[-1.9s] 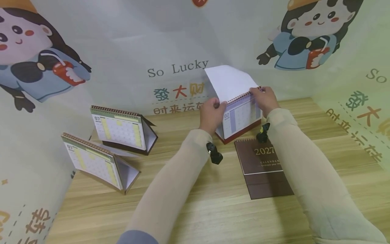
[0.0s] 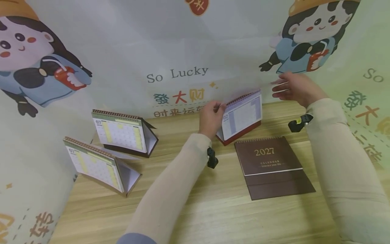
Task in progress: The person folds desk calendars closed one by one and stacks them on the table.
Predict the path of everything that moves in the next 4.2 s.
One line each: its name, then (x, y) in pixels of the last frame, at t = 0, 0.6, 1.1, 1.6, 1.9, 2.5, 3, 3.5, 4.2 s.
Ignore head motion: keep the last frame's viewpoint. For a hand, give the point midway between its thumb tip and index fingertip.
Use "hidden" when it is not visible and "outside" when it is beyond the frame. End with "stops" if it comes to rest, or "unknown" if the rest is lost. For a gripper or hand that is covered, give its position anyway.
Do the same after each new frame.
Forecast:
red 2027 desk calendar: (241, 118) (244, 115) (244, 115) (241, 116) (240, 117) (239, 117) (240, 117) (235, 97) (209, 108)
left hand: (219, 107) (217, 108) (216, 108) (216, 108) (217, 107) (217, 120) (217, 124) (212, 110) (182, 116)
right hand: (264, 81) (261, 102) (250, 101) (246, 99) (244, 100) (243, 101) (244, 102) (244, 88) (223, 102)

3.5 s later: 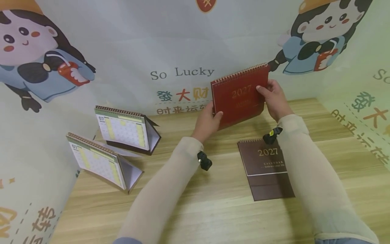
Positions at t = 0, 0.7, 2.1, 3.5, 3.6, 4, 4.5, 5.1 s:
red 2027 desk calendar: (240, 96) (213, 107) (200, 161) (202, 168) stops
left hand: (216, 109) (186, 114) (175, 160) (189, 159) (189, 159) (189, 159) (188, 158) (174, 159)
right hand: (249, 87) (227, 101) (212, 147) (200, 153) unknown

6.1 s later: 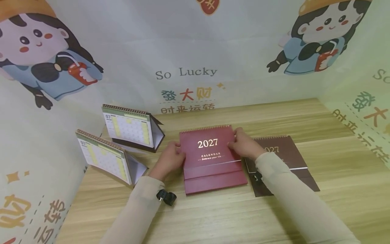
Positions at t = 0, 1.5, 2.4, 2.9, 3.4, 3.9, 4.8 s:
red 2027 desk calendar: (211, 159) (277, 159) stops
left hand: (179, 147) (245, 151) (239, 149) (208, 136) (173, 133) (83, 129) (87, 138)
right hand: (224, 138) (281, 141) (278, 140) (265, 126) (223, 132) (179, 145) (138, 157)

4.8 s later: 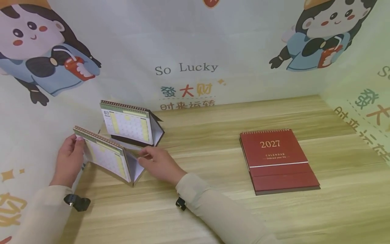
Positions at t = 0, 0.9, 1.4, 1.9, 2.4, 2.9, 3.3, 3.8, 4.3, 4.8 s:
left hand: (85, 135) (86, 134) (85, 134) (86, 134) (86, 134) (86, 134) (85, 135) (62, 112) unknown
right hand: (137, 155) (121, 149) (117, 141) (114, 141) (114, 144) (115, 145) (118, 147) (113, 142) (113, 140) (112, 138)

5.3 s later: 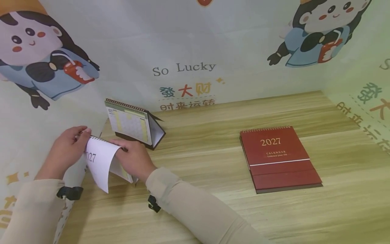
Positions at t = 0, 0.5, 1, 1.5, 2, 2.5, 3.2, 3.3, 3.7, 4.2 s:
white 2027 desk calendar with tan base: (106, 159) (107, 158) (107, 158) (106, 157) (106, 157) (106, 158) (106, 158) (106, 158) (106, 157) (95, 139)
left hand: (91, 128) (92, 129) (91, 129) (86, 127) (88, 132) (92, 136) (101, 143) (102, 144) (102, 146) (83, 133)
right hand: (113, 142) (112, 144) (114, 147) (118, 151) (120, 154) (121, 156) (128, 163) (128, 163) (128, 162) (125, 149)

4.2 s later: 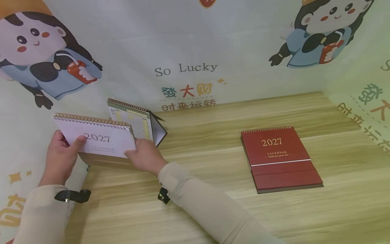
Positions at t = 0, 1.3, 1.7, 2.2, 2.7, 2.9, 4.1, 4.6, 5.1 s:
white 2027 desk calendar with tan base: (97, 138) (181, 143) (197, 146) (203, 153) (204, 156) stops
left hand: (85, 132) (154, 139) (168, 142) (178, 148) (177, 151) (176, 151) (189, 143) (189, 144) (176, 142)
right hand: (127, 149) (197, 136) (210, 138) (217, 145) (217, 148) (217, 145) (201, 141) (201, 142) (215, 133)

